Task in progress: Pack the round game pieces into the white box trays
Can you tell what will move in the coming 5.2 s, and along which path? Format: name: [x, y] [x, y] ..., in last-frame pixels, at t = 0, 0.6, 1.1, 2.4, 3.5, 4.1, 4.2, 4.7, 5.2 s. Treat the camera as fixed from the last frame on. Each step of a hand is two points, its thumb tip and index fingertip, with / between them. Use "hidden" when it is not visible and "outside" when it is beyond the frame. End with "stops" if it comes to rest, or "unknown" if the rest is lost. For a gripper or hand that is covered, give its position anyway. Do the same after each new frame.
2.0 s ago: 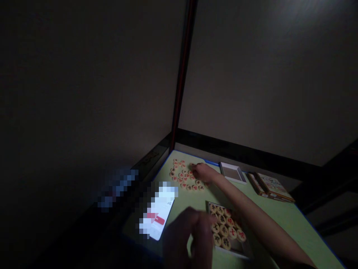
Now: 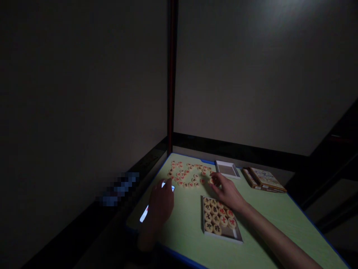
round wooden game piece: [212, 181] [212, 181] [212, 181] [210, 185] [214, 186] [215, 188] [215, 189] [216, 190] [213, 189]
left hand: [168, 191]/[171, 182] [162, 191]/[167, 184] [160, 197]/[166, 188] [172, 195]/[170, 187] [157, 203]/[149, 194] [169, 176]/[172, 174] unknown
right hand: [212, 184]/[210, 178] [212, 184]/[210, 179] [211, 184]/[210, 179] [209, 188]/[206, 183] [214, 189]/[209, 183] [215, 190]/[212, 185] [215, 190]/[212, 186] [216, 192]/[211, 188] [215, 191]/[209, 186]

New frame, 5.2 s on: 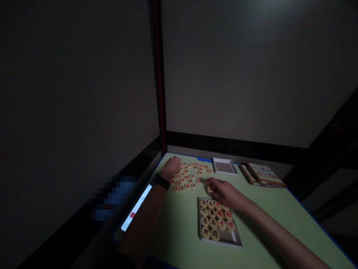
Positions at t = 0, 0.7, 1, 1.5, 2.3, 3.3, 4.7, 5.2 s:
round wooden game piece: [210, 189] [221, 186] [232, 203] [228, 201] [221, 204] [234, 234] stops
round wooden game piece: hidden [215, 187] [219, 195] [220, 202] [220, 207] [234, 238] hidden hidden
left hand: [177, 167]/[182, 165] [217, 184]/[218, 186] [221, 198]/[221, 192] [224, 196]/[221, 200] [225, 193]/[219, 204] [216, 192]/[218, 198] [215, 193]/[216, 200] [215, 193]/[215, 200]
right hand: [212, 192]/[206, 186] [221, 189]/[217, 182] [232, 206]/[228, 201] [228, 207]/[225, 199] [224, 211]/[218, 201] [240, 239]/[229, 233] [239, 252]/[231, 248] [239, 250]/[231, 249]

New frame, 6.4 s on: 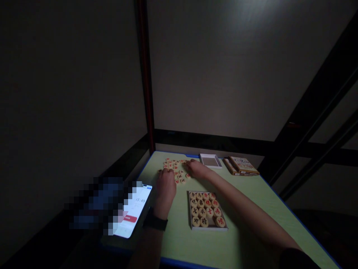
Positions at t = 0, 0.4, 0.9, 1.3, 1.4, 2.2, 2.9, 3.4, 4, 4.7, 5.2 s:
round wooden game piece: [188, 165] [190, 171] [196, 175] [196, 177] [196, 178] [197, 179] [201, 181] [205, 188] [214, 218] [211, 220] [212, 222]
round wooden game piece: hidden hidden hidden hidden hidden hidden [194, 180] [204, 191] [214, 222] hidden hidden
left hand: [169, 177]/[172, 175] [168, 177]/[172, 175] [171, 177]/[170, 177] [171, 177]/[169, 176] [171, 177]/[169, 175] [173, 178]/[170, 177] [199, 180]/[195, 179] [197, 175]/[197, 181] [191, 176]/[195, 179] [193, 179]/[196, 182] [195, 183]/[191, 189]
right hand: [189, 169]/[186, 168] [192, 175]/[187, 174] [198, 178]/[193, 176] [194, 183]/[195, 178] [193, 183]/[193, 177] [196, 183]/[194, 181] [200, 184]/[197, 180] [205, 194]/[201, 189] [213, 227]/[214, 227] [212, 236]/[209, 223] [219, 181]/[217, 181]

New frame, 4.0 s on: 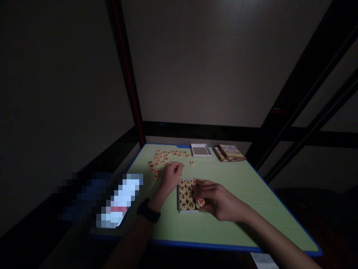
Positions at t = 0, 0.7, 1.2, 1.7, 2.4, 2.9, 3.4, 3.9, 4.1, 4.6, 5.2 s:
white box tray filled with pieces: [193, 196] [193, 196] [193, 196] [193, 196] [193, 196] [196, 199] [200, 202] [204, 205] [203, 203] [211, 183] [211, 172]
printed chess box lid: [232, 152] [232, 152] [232, 152] [231, 152] [203, 188] [202, 195] [202, 199] [203, 201] [203, 200] [211, 181] [211, 169]
left hand: [180, 166]/[184, 168] [182, 168]/[185, 171] [184, 172]/[181, 178] [184, 173]/[183, 182] [184, 167]/[185, 179] [188, 177]/[189, 184] [189, 181]/[191, 185] [192, 190]/[190, 183] [193, 188]/[192, 184] [204, 185]/[204, 177] [194, 168]/[195, 161]
right hand: [198, 210]/[199, 209] [198, 217]/[195, 206] [207, 168]/[205, 169] [220, 151]/[226, 147] [193, 190]/[198, 181] [183, 205]/[195, 188] [203, 228]/[202, 201] [214, 194]/[210, 188] [212, 215]/[207, 187] [217, 194]/[210, 180] [215, 181]/[211, 170]

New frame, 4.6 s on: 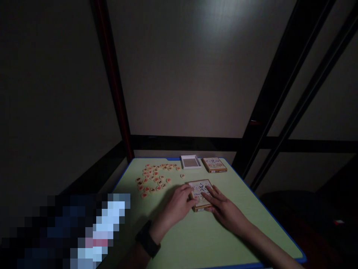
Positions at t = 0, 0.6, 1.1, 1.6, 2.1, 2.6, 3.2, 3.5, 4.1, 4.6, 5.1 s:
white box tray filled with pieces: [202, 197] [203, 183] hidden hidden hidden hidden hidden hidden hidden hidden hidden
empty white box tray: [191, 162] [191, 162] [190, 163] [191, 166] [190, 222] [184, 220] [179, 209] [181, 210] [184, 213] [183, 215] [181, 209]
printed chess box lid: [202, 194] [202, 182] [202, 183] [202, 183] [202, 183] [202, 183] [202, 183] [201, 180] [198, 176] [198, 171] [198, 171]
left hand: [195, 199]/[195, 191] [185, 181]/[186, 174] [182, 182]/[180, 175] [172, 174]/[174, 168] [183, 171]/[184, 166] [172, 175]/[173, 170] [173, 172]/[174, 170] [177, 185]/[178, 192] [185, 195]/[187, 199] [176, 189]/[178, 194] [153, 192]/[150, 190]
right hand: [208, 207]/[201, 193] [206, 193]/[201, 182] [198, 166]/[194, 165] [198, 176]/[194, 176] [202, 241]/[195, 239] [191, 244]/[184, 241] [184, 229]/[179, 223] [190, 186]/[186, 180] [188, 180]/[185, 173] [186, 184]/[183, 183] [184, 234]/[178, 202]

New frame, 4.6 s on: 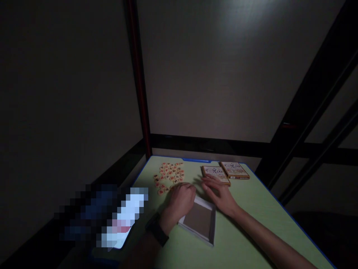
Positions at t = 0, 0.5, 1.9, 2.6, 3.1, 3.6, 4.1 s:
empty white box tray: [199, 219] [196, 212] [200, 215] stops
left hand: [192, 190]/[193, 196] [169, 190]/[165, 187] [192, 195]/[191, 197] [192, 195]/[191, 196] [191, 194]/[191, 195] [193, 196]/[192, 197] [193, 196]/[192, 197]
right hand: [203, 187]/[199, 186] [200, 239]/[194, 204] [174, 164]/[170, 165] [176, 166]/[172, 167] [174, 165]/[171, 166] [173, 168]/[169, 169] [183, 166]/[179, 169]

